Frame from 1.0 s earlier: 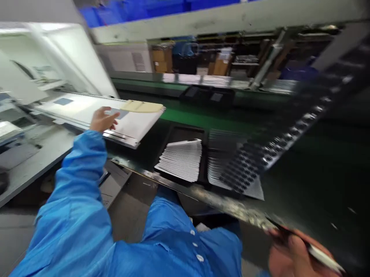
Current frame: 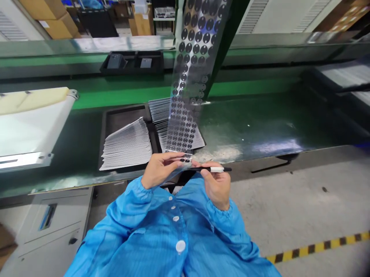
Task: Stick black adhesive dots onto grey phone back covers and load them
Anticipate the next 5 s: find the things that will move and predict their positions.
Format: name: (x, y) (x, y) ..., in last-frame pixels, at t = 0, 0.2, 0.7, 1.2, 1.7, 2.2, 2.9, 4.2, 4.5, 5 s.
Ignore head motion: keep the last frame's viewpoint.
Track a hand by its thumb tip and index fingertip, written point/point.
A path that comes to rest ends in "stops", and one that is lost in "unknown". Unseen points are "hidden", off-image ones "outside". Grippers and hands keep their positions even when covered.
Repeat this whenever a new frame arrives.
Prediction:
grey phone back cover: hidden hidden hidden hidden (123, 122) (154, 172) (157, 175) stops
black and white tweezers: (211, 169) (208, 167) (204, 166) (218, 167) (215, 167) (197, 165) stops
clear sheet of black adhesive dots: (192, 81) (187, 83) (191, 88) (179, 101) stops
black adhesive dot: hidden hidden (183, 163) (194, 163) (191, 166) (175, 172) stops
left hand: (185, 163)/(184, 154) (184, 165)/(183, 158) (182, 166)/(182, 159) (147, 153)/(148, 142) (107, 127)/(110, 129) (134, 161)/(136, 166) (142, 164)/(143, 168) stops
right hand: (201, 170)/(201, 166) (199, 167)/(202, 162) (195, 166)/(196, 161) (210, 165)/(213, 163) (209, 167)/(210, 163) (190, 165)/(191, 164) (185, 164)/(187, 162) stops

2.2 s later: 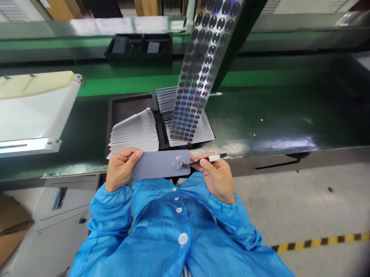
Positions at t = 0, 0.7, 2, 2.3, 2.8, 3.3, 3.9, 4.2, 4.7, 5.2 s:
left hand: (142, 152)/(143, 157) (150, 155)/(150, 159) stops

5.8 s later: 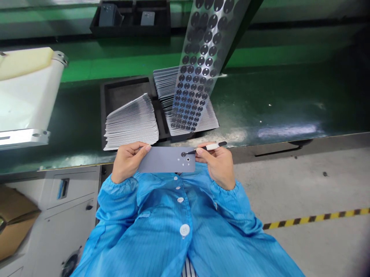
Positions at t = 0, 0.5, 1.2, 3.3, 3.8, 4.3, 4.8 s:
grey phone back cover: (166, 159) (166, 159) (168, 159) outside stops
black and white tweezers: (208, 148) (208, 150) (216, 153) (239, 147) (213, 149) (224, 163) (222, 152)
clear sheet of black adhesive dots: (198, 65) (198, 65) (198, 65) (198, 65) (198, 65) outside (208, 7)
right hand: (197, 148)/(198, 147) (195, 150)/(197, 148) (204, 150)/(205, 146) (227, 144)/(228, 142) (204, 148)/(202, 145) (212, 164)/(212, 160) (209, 151)/(211, 145)

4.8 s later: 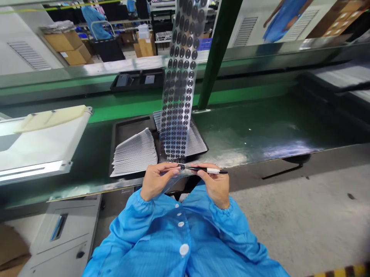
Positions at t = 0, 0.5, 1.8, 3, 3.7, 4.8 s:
grey phone back cover: hidden hidden (134, 138) (162, 180) stops
black and white tweezers: (207, 170) (207, 168) (212, 171) (197, 168) stops
clear sheet of black adhesive dots: (180, 85) (181, 87) (174, 105) stops
black adhesive dot: (182, 166) (182, 167) (190, 170) (177, 175) stops
left hand: (180, 170)/(179, 165) (179, 170)/(178, 165) (128, 143)/(128, 141) (148, 171)/(150, 175) stops
right hand: (197, 171)/(198, 165) (198, 169)/(198, 164) (206, 170)/(206, 166) (189, 169)/(191, 167) stops

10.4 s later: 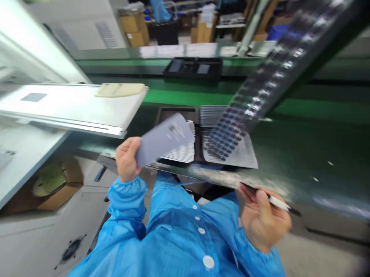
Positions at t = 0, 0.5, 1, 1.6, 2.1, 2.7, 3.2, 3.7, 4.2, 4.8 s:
grey phone back cover: (161, 140) (72, 101) (77, 100) (92, 103) (92, 103) (92, 103) (92, 103) (92, 103) (92, 103) hidden
grey phone back cover: hidden hidden hidden hidden hidden hidden hidden (176, 125) (170, 127) (196, 179)
black and white tweezers: (271, 200) (268, 193) (267, 195) (239, 181) (250, 193) (255, 193) (250, 190) (267, 195) (268, 195) (243, 187)
clear sheet of black adhesive dots: (266, 86) (266, 86) (266, 86) (266, 86) (273, 85) (274, 95) (273, 99) (248, 103) stops
black adhesive dot: hidden hidden hidden hidden hidden hidden (223, 178) (235, 180) (236, 186) (215, 183)
left hand: (139, 139)/(142, 143) (84, 106)/(73, 99) (88, 98)/(85, 100) (188, 160)/(191, 149) (215, 167)/(213, 141) (221, 179)/(221, 172) (223, 180)/(218, 173) (170, 131)/(168, 121) (150, 122)/(151, 125) (184, 163)/(182, 167)
right hand: (256, 189)/(259, 190) (258, 184)/(260, 187) (256, 186)/(259, 188) (228, 178)/(227, 175) (241, 191)/(241, 188) (243, 190)/(245, 184) (236, 185)/(238, 181) (260, 191)/(260, 188) (261, 193)/(260, 189) (233, 183)/(233, 182)

